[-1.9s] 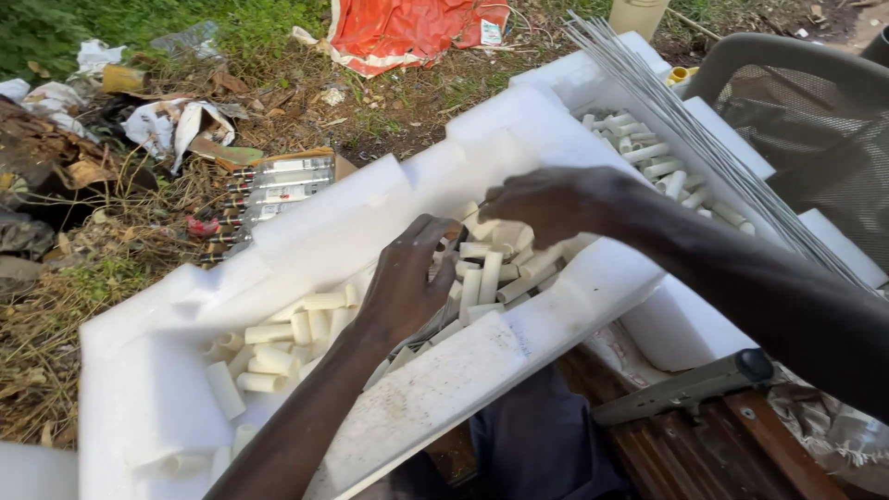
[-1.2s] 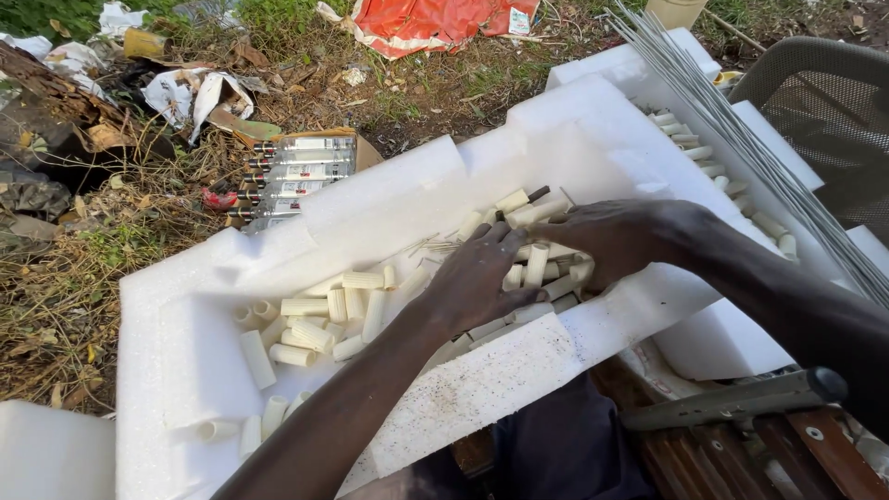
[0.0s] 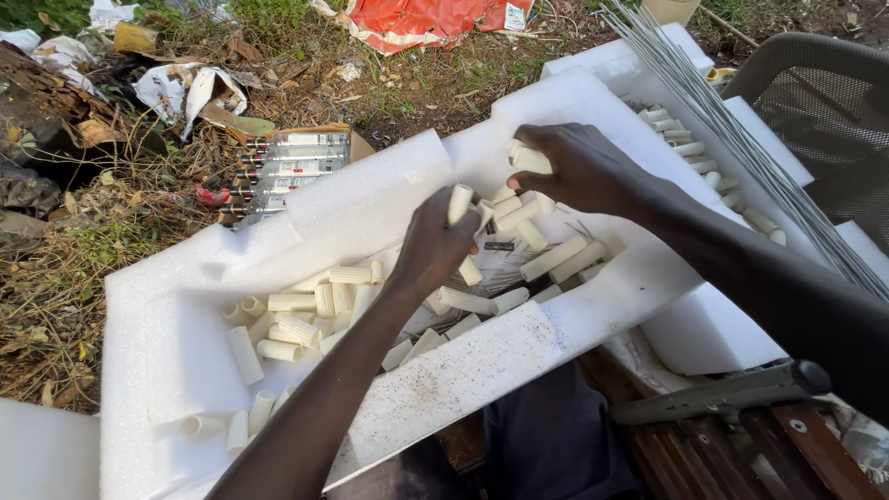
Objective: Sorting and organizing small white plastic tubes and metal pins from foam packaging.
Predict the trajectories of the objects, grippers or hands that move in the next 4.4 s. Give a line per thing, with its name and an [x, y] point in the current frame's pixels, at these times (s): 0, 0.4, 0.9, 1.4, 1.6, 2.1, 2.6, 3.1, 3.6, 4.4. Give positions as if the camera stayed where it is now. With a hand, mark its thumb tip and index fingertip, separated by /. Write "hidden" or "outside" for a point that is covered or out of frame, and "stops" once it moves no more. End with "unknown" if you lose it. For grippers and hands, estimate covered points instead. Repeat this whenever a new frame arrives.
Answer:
bunch of white plastic tubes: [529, 161] [518, 199] [512, 238] [496, 231] [510, 209] [492, 245] [509, 194] [500, 209] [496, 215] [507, 160]
bunch of white plastic tubes: [464, 211] [449, 210] [439, 217] [442, 226] [448, 244] [447, 244] [475, 224] [461, 220] [457, 222] [456, 213]
left hand: [479, 221]/[485, 210] [454, 218]/[469, 199] [459, 194]/[465, 189] [454, 238]/[451, 232] [441, 262]/[458, 232] [452, 272]/[459, 236] [489, 241]/[457, 230] [480, 239]/[461, 232] [485, 241]/[466, 236] [487, 227]/[475, 231]
right hand: [519, 181]/[521, 159] [507, 217]/[518, 198] [507, 289]/[499, 202] [526, 248]/[483, 204] [527, 229]/[498, 194] [504, 256]/[476, 244] [519, 206]/[521, 190] [510, 228]/[501, 192] [512, 232]/[498, 192] [485, 205]/[490, 187]

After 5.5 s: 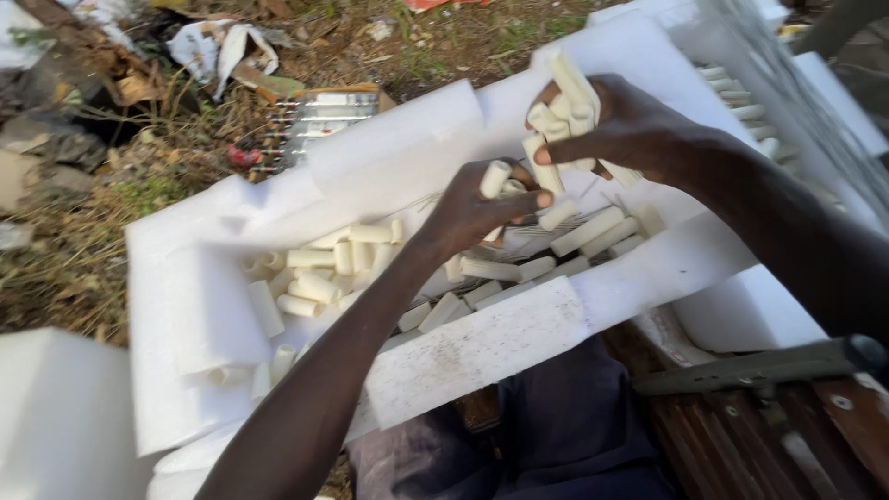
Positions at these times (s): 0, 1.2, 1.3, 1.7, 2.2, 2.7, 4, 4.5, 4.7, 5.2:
bunch of white plastic tubes: [564, 115] [807, 135] [804, 155] [785, 187] hidden hidden hidden hidden hidden hidden
bunch of white plastic tubes: [499, 183] [468, 218] [470, 217] [471, 217] [476, 204] [540, 99] [749, 3] [719, 26] hidden hidden
left hand: [550, 196]/[536, 201] [500, 238]/[494, 226] [499, 239]/[494, 227] [504, 236]/[495, 222] [508, 185]/[515, 175] [552, 51]/[542, 59] [674, 211]/[698, 130] [669, 211]/[707, 125] [665, 209]/[709, 124] [537, 119]/[557, 103]
right hand: [543, 154]/[539, 123] [786, 167]/[811, 137] [797, 172]/[822, 139] [797, 208]/[803, 189] [690, 69]/[693, 83] [518, 67]/[500, 84] [713, 2]/[733, 11] outside/[721, 39] [706, 3]/[711, 33] [609, 38]/[609, 50]

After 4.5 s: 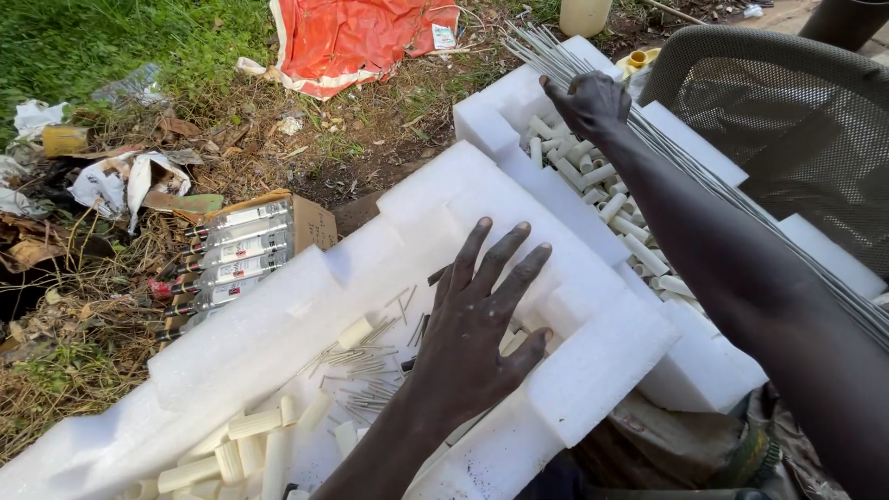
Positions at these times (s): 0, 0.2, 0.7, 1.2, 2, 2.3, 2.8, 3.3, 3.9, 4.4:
handful of ribbed white tubes: hidden hidden hidden [433, 338] [476, 341] [464, 358] [409, 273] [401, 282] [265, 323] [307, 428]
small handful of white tubes: hidden hidden hidden hidden [331, 385] [320, 375] [302, 381] [362, 351] [235, 376] [251, 421]
left hand: [544, 336]/[547, 250] [539, 334]/[548, 250] [380, 279]/[401, 252] [371, 460]/[379, 410] [322, 400]/[338, 384] [313, 407]/[327, 381] [301, 386]/[313, 355] [350, 360]/[356, 328] [265, 368]/[277, 363] [268, 426]/[270, 411]
right hand: [543, 76]/[575, 104] [550, 79]/[565, 101] [419, 196]/[427, 203] [463, 349]/[454, 338] [495, 353]/[476, 329] [470, 372]/[464, 345] [434, 281]/[428, 263] [409, 313]/[416, 289] [261, 391]/[253, 386] [318, 454]/[318, 417]

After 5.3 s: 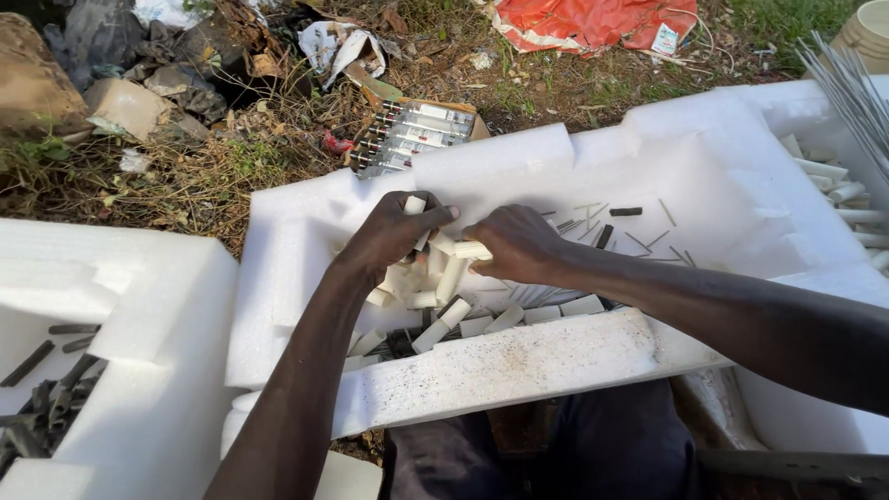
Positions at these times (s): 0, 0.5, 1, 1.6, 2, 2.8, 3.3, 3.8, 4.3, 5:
handful of ribbed white tubes: [469, 250] [517, 221] [523, 220] [512, 219] [514, 213] [523, 193] [541, 203] [558, 213] [547, 196] [518, 203]
small handful of white tubes: [415, 210] [433, 232] [484, 245] [463, 230] [464, 231] [475, 229] [489, 242] [528, 232] [497, 222] [489, 219]
left hand: [449, 215]/[444, 226] [456, 248]/[456, 245] [487, 254]/[508, 232] [485, 242]/[493, 212] [487, 242]/[493, 215] [485, 241]/[502, 222] [499, 257]/[512, 235] [535, 258]/[536, 241] [515, 230]/[518, 215] [514, 219]/[514, 215]
right hand: [479, 268]/[470, 245] [507, 250]/[487, 243] [522, 234]/[500, 227] [512, 232]/[496, 216] [509, 226]/[494, 214] [529, 206]/[508, 192] [579, 239]/[610, 233] [532, 239]/[541, 245] [542, 217]/[527, 203] [524, 213]/[507, 198]

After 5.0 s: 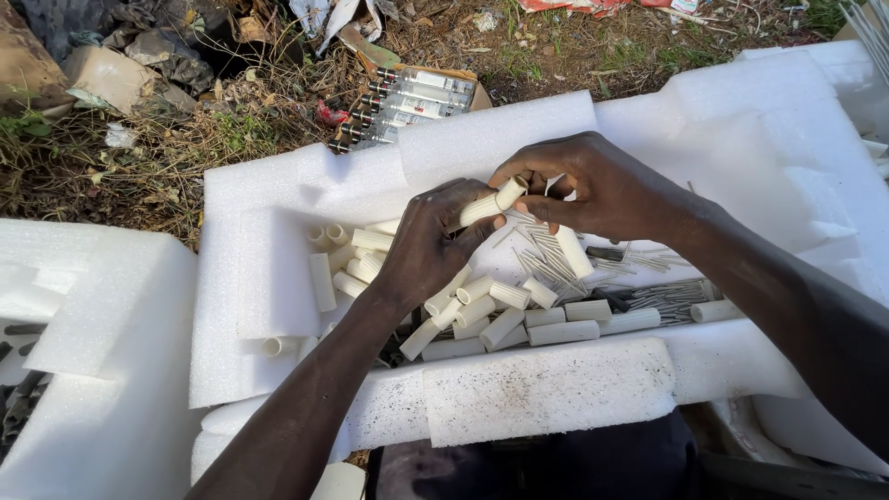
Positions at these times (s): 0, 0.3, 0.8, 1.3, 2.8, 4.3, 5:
handful of ribbed white tubes: [511, 192] [512, 196] [507, 205] [509, 211] [490, 241] [509, 278] [474, 273]
small handful of white tubes: [478, 211] [477, 212] [475, 217] [478, 223] hidden [432, 266] [428, 274]
left hand: [506, 212]/[506, 207] [503, 214]/[506, 209] [497, 221]/[501, 225] [505, 225]/[504, 231] [344, 234]/[346, 238] [453, 280]/[471, 262] [448, 296]/[448, 280]
right hand: [519, 204]/[499, 187] [520, 204]/[512, 193] [514, 213]/[505, 204] [516, 222]/[507, 220] [483, 204]/[462, 213] [504, 304]/[497, 283] [468, 304]/[463, 280]

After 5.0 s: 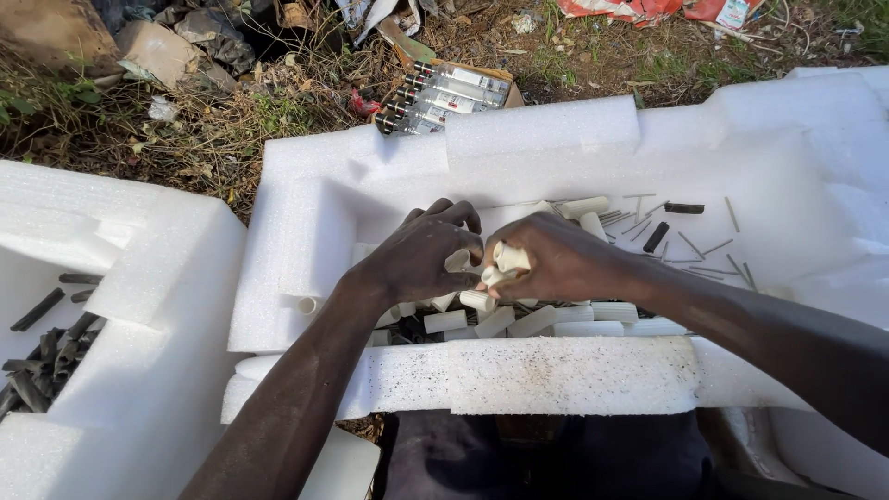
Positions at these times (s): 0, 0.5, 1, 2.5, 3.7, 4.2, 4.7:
handful of ribbed white tubes: [506, 262] [565, 208] [551, 240] [606, 171] outside outside outside
small handful of white tubes: [458, 260] [481, 228] [483, 218] [519, 215] [698, 148] outside outside
left hand: [477, 283]/[477, 268] [468, 242]/[482, 225] [499, 217]/[495, 234] [532, 215]/[543, 205] [746, 133]/[747, 133] outside outside
right hand: [498, 291]/[494, 268] [548, 232]/[549, 214] [559, 257]/[537, 238] [575, 203]/[549, 177] outside outside outside

